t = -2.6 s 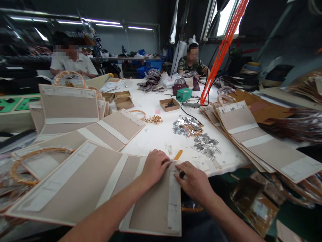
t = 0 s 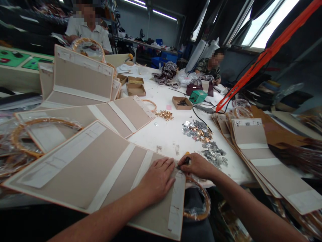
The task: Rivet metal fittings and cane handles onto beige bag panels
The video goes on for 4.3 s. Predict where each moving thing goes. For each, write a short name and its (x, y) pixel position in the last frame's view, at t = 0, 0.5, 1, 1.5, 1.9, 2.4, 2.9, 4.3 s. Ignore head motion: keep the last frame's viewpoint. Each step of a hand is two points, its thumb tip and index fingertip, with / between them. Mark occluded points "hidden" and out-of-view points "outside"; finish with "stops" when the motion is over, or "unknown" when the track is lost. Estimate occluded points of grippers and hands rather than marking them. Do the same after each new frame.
dark-handled metal hand tool: (187, 160) (185, 159) (188, 158) (192, 162) (193, 168) (195, 167) (194, 166) (195, 164)
left hand: (175, 179)/(176, 164) (175, 179)/(176, 163) (175, 179)/(177, 163) (175, 180)/(177, 164) (175, 179)/(176, 164) (176, 179)/(178, 163) (179, 171)/(179, 166) (179, 167)/(180, 167)
right hand: (183, 168)/(179, 167) (182, 168)/(178, 168) (182, 161)/(182, 161) (192, 149)/(191, 160) (203, 154)/(200, 165) (212, 154)/(207, 163) (200, 154)/(196, 164) (208, 151)/(203, 161)

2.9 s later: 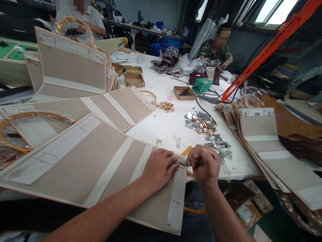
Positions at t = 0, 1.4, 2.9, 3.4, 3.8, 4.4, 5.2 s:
dark-handled metal hand tool: (194, 161) (195, 159) (185, 159) (188, 162) (206, 164) (185, 175) (183, 178)
left hand: (178, 166)/(179, 160) (178, 161)/(180, 161) (171, 160)/(178, 162) (157, 230)/(178, 195) (159, 216)/(181, 187) (171, 216)/(181, 186) (156, 205)/(178, 184)
right hand: (201, 149)/(197, 160) (210, 145)/(205, 156) (182, 149)/(184, 164) (174, 157)/(178, 169) (194, 165)/(193, 167) (181, 178)/(182, 179) (181, 183)/(181, 179)

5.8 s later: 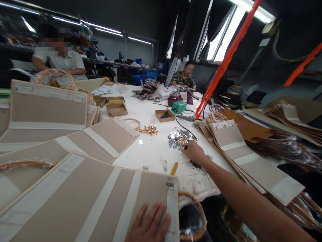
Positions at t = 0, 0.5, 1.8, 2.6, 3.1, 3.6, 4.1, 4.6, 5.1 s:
dark-handled metal hand tool: (186, 147) (183, 144) (183, 145) (186, 145) (180, 198) (177, 198) (177, 200) (178, 199) (184, 202)
square metal backing plate: hidden hidden hidden (183, 151) (171, 214) (170, 211) stops
left hand: (157, 226)/(168, 219) (155, 226)/(168, 219) (165, 233)/(168, 220) outside/(170, 220) outside/(173, 223) outside/(174, 219) outside/(173, 218) outside/(174, 218) outside/(173, 220)
right hand: (183, 150)/(183, 147) (181, 149)/(182, 148) (181, 149)/(180, 146) (183, 152)/(184, 152) (176, 215)/(175, 211) (176, 210)/(174, 210) (175, 208)/(174, 208) (174, 205)/(174, 206) (187, 180)/(191, 197)

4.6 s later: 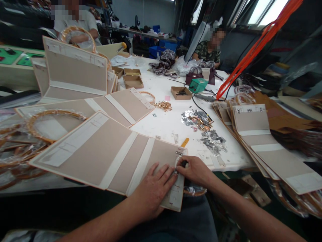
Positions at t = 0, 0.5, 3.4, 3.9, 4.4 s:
beige bag panel with cane handle: (114, 160) (114, 160) hidden (183, 189) (184, 185)
dark-handled metal hand tool: (184, 163) (191, 163) hidden (167, 144) (178, 138)
oblong metal backing plate: (179, 153) (179, 153) hidden (151, 204) (151, 199)
square metal backing plate: (176, 171) (177, 170) hidden (159, 174) (159, 175)
left hand: (168, 203)/(178, 175) (170, 202)/(177, 176) (101, 202)/(150, 164) (153, 190)/(161, 178) (154, 178)/(158, 175)
right hand: (179, 167)/(179, 168) (198, 147)/(199, 161) unknown

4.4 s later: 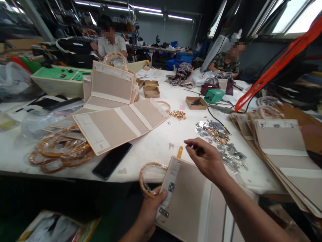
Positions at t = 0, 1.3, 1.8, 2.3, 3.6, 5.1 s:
beige bag panel with cane handle: (201, 205) (204, 201) (198, 208) (194, 206) stops
dark-handled metal hand tool: (198, 151) (181, 173) (190, 168) (187, 171) (225, 166) (189, 162)
oblong metal backing plate: (164, 212) (170, 207) (167, 215) (164, 208) stops
left hand: (168, 190)/(171, 187) (173, 186)/(176, 184) (170, 194)/(171, 194) (174, 185)/(176, 165) (175, 176)/(177, 159) (175, 181)/(176, 161)
right hand: (188, 150)/(184, 147) (176, 163)/(180, 179) (184, 169)/(186, 170) (185, 171)/(184, 169) (219, 165)/(217, 161) (183, 167)/(181, 166)

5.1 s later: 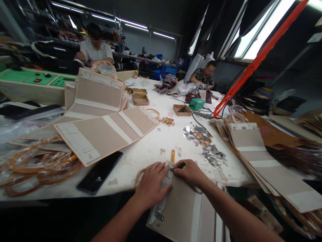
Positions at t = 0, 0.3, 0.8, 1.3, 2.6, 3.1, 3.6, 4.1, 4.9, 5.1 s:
beige bag panel with cane handle: (187, 210) (187, 210) (187, 210) (187, 210) (187, 210) (187, 210) (187, 210) (190, 210) (190, 204) (189, 202)
dark-handled metal hand tool: (181, 165) (179, 166) (182, 165) (184, 168) (184, 166) (184, 167) (183, 166) (183, 167) (188, 165) (183, 162)
left hand: (169, 186)/(170, 166) (170, 182)/(171, 166) (171, 168)/(174, 167) (171, 168)/(173, 168) (173, 168)/(172, 169) (173, 169)/(172, 169) (173, 169)/(172, 168) (170, 168)/(169, 162) stops
right hand: (176, 171)/(174, 171) (175, 170)/(174, 170) (178, 170)/(175, 171) (181, 171)/(179, 173) (181, 171)/(179, 173) (181, 170)/(178, 173) (180, 170)/(179, 170) (181, 170)/(180, 171) (201, 150)/(200, 161) (185, 150)/(186, 162)

